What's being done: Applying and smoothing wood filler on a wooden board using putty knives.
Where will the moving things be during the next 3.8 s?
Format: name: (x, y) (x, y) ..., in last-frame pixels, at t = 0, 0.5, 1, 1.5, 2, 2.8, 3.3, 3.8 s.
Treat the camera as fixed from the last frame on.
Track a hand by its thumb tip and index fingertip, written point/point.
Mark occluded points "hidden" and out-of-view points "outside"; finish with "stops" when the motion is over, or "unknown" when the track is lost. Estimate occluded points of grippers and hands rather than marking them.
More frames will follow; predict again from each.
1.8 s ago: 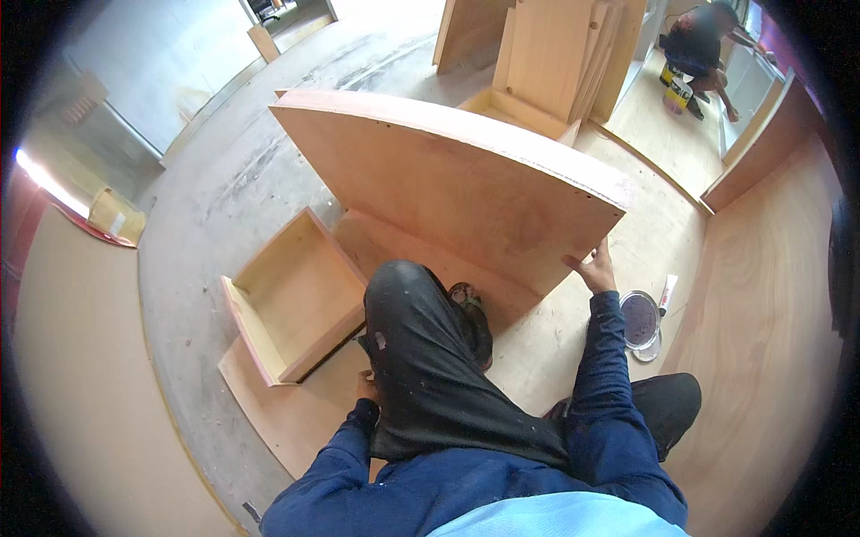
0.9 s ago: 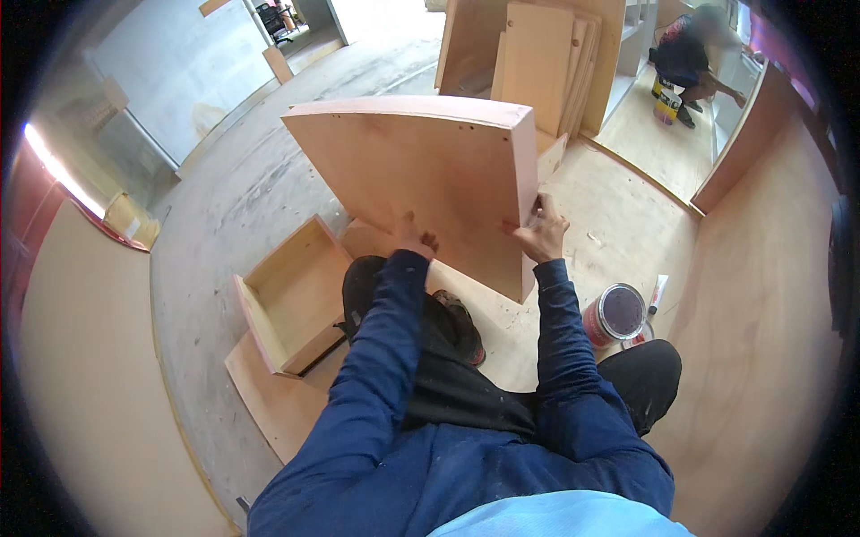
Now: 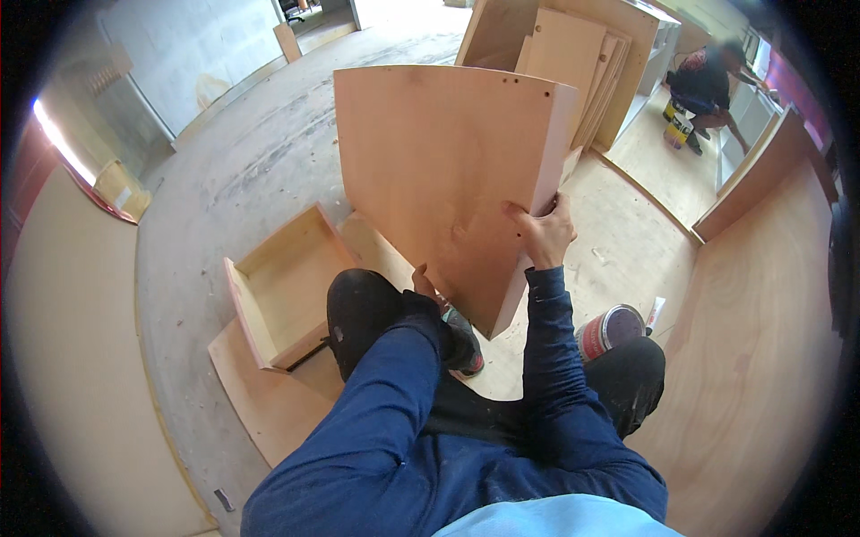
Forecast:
large wooden board with thick edges: (450, 188) (478, 202) (471, 216) (477, 216) (462, 236) (435, 240) (467, 223) (499, 223)
left hand: (423, 260)/(443, 257) (418, 256)/(430, 263) (407, 250)/(420, 256) (437, 251)/(437, 265) (397, 263)/(403, 269) (403, 217)/(409, 245) (531, 242)/(489, 195) (539, 234)/(553, 171)
right hand: (512, 208)/(544, 200) (551, 207)/(567, 217) (556, 218)/(558, 228) (577, 245)/(571, 244) (562, 248)/(555, 248) (535, 300)/(509, 307) (551, 308)/(524, 320) (566, 309)/(532, 330)

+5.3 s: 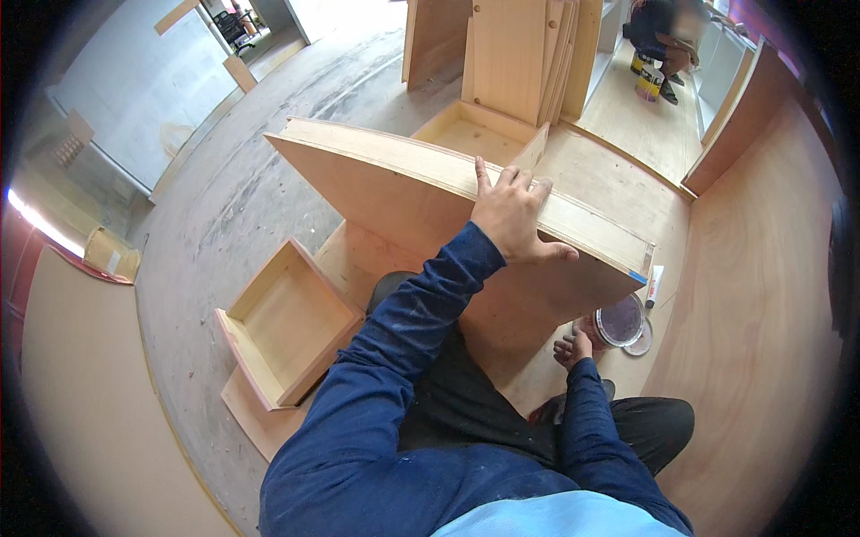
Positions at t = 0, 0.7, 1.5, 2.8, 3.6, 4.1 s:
large wooden board with thick edges: (470, 235) (461, 227) (463, 215) stops
left hand: (570, 260)/(541, 181) (574, 242)/(545, 165) (377, 187)/(377, 174) (405, 416)/(394, 408) (393, 414)/(390, 408) (375, 359)/(365, 351)
right hand: (577, 325)/(563, 335) (545, 342)/(545, 352) (543, 355)/(541, 357) (547, 375)/(546, 371) (547, 372)/(545, 368) (548, 346)/(549, 343)

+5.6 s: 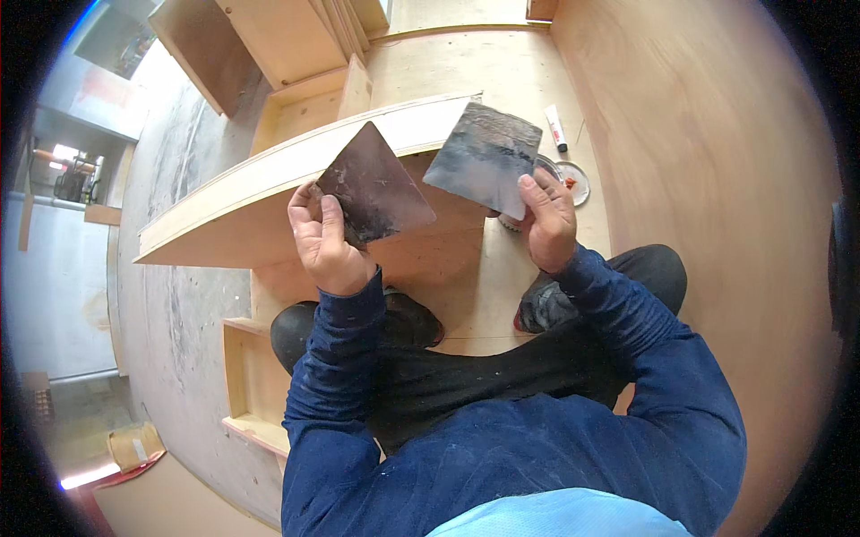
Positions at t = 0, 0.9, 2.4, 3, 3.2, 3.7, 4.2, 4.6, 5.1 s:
gray metal putty knife: (372, 185) (391, 196) (409, 219) (405, 234) (403, 237) (406, 225) stops
purple-stained metal putty knife: (484, 158) (508, 151) (486, 195) (484, 208) (478, 221) (467, 246) (468, 255) (466, 260) (465, 264)
left hand: (327, 196)/(318, 178) (365, 196)/(364, 178) (380, 202)/(391, 181) (366, 211)/(408, 169) (372, 213)/(420, 172) (384, 227)/(422, 182) (384, 228)/(422, 182) (383, 231)/(421, 185) (383, 238)/(420, 183)
right hand: (526, 179)/(509, 175) (503, 191)/(540, 127) (495, 207)/(504, 163) (486, 212)/(488, 185) (482, 217)/(489, 205) (473, 246)/(481, 235) (474, 257)/(481, 247) stops

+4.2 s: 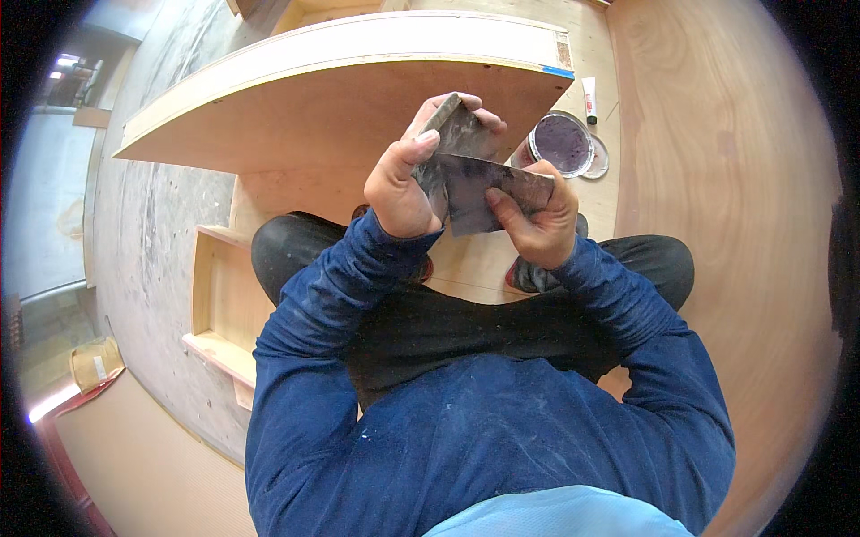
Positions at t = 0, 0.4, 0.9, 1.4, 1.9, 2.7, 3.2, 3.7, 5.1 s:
gray metal putty knife: (447, 141) (448, 142) (450, 143) (459, 146) (460, 149) (442, 133) (423, 133) (427, 133) (440, 142)
purple-stained metal putty knife: (492, 192) (488, 198) (484, 201) (481, 209) (477, 212) (482, 192) (499, 171) (498, 172) (487, 198)
left hand: (423, 136)/(473, 100) (421, 139)/(471, 103) (422, 146)/(471, 101) (423, 152)/(475, 107) (419, 148)/(472, 112) (353, 105)/(467, 81) (330, 114)/(448, 74) (360, 79)/(459, 79) (329, 140)/(469, 95)
right hand: (496, 196)/(508, 188) (493, 199)/(505, 190) (491, 199)/(502, 194) (485, 216)/(498, 210) (481, 217)/(492, 209) (488, 204)/(499, 187) (505, 175)/(513, 154) (496, 179)/(500, 170) (486, 216)/(482, 182)

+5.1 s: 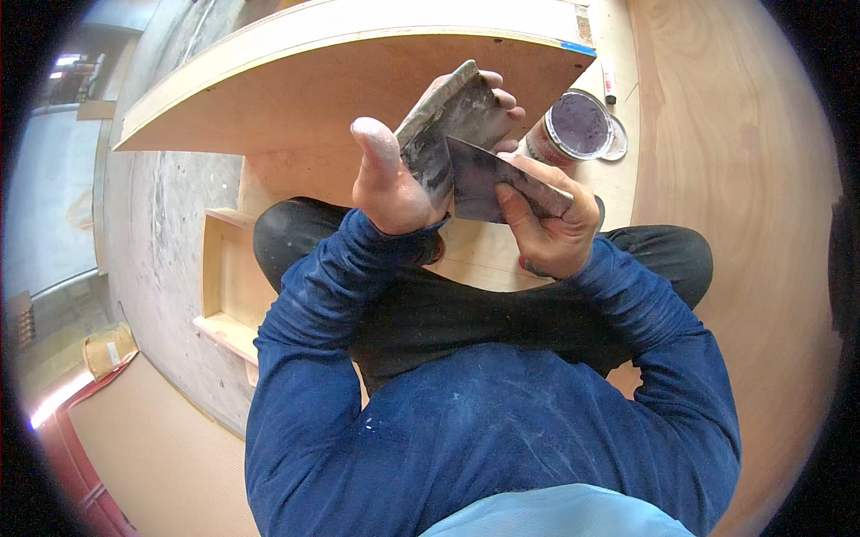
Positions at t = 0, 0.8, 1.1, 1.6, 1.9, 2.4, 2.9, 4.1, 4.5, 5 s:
gray metal putty knife: (450, 124) (464, 141) (419, 115) (449, 129) (457, 133) (461, 144) (425, 117) (435, 126) (475, 135) (480, 145)
purple-stained metal putty knife: (503, 183) (484, 224) (501, 180) (494, 200) (491, 211) (486, 221) (502, 178) (503, 167) (491, 197) (485, 204)
left hand: (325, 123)/(483, 71) (328, 158)/(500, 86) (278, 138)/(460, 56) (302, 145)/(483, 73) (317, 154)/(490, 79) (342, 162)/(499, 91) (286, 142)/(458, 56) (387, 108)/(473, 70) (417, 132)/(494, 95) (377, 122)/(516, 111)
right hand: (501, 202)/(496, 165) (492, 227)/(479, 203) (494, 197)/(489, 163) (491, 217)/(489, 183) (491, 216)/(488, 185) (486, 222)/(473, 197) (503, 191)/(503, 156) (497, 177)/(516, 137) (496, 203)/(496, 178) (487, 205)/(482, 182)

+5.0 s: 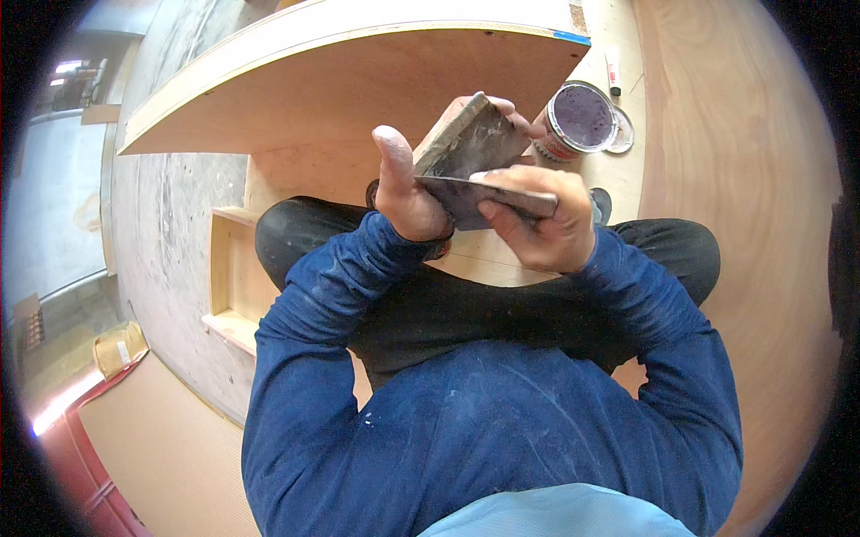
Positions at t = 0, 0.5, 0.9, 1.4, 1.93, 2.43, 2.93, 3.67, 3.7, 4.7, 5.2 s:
gray metal putty knife: (473, 142) (439, 123) (460, 131) (411, 115) (418, 118) (454, 150) (408, 128) (479, 125) (480, 126) (417, 116) (429, 110)
purple-stained metal putty knife: (481, 201) (494, 177) (482, 195) (515, 169) (491, 190) (489, 206) (516, 192) (540, 168) (541, 169) (567, 103) (529, 134)
left hand: (368, 124)/(510, 106) (316, 140)/(462, 72) (340, 134)/(481, 79) (284, 110)/(423, 40) (284, 141)/(402, 46) (390, 141)/(446, 61) (346, 104)/(418, 42) (461, 135)/(481, 91) (473, 142)/(487, 105) (417, 122)/(406, 78) (432, 103)/(424, 75)
right hand: (484, 203)/(478, 180) (500, 183)/(500, 158) (483, 207)/(469, 186) (522, 174)/(519, 152) (499, 197)/(490, 183) (502, 210)/(489, 201) (524, 199)/(514, 186) (547, 178)/(539, 150) (547, 178)/(539, 151) (576, 109)/(570, 84) (536, 148)/(529, 127)

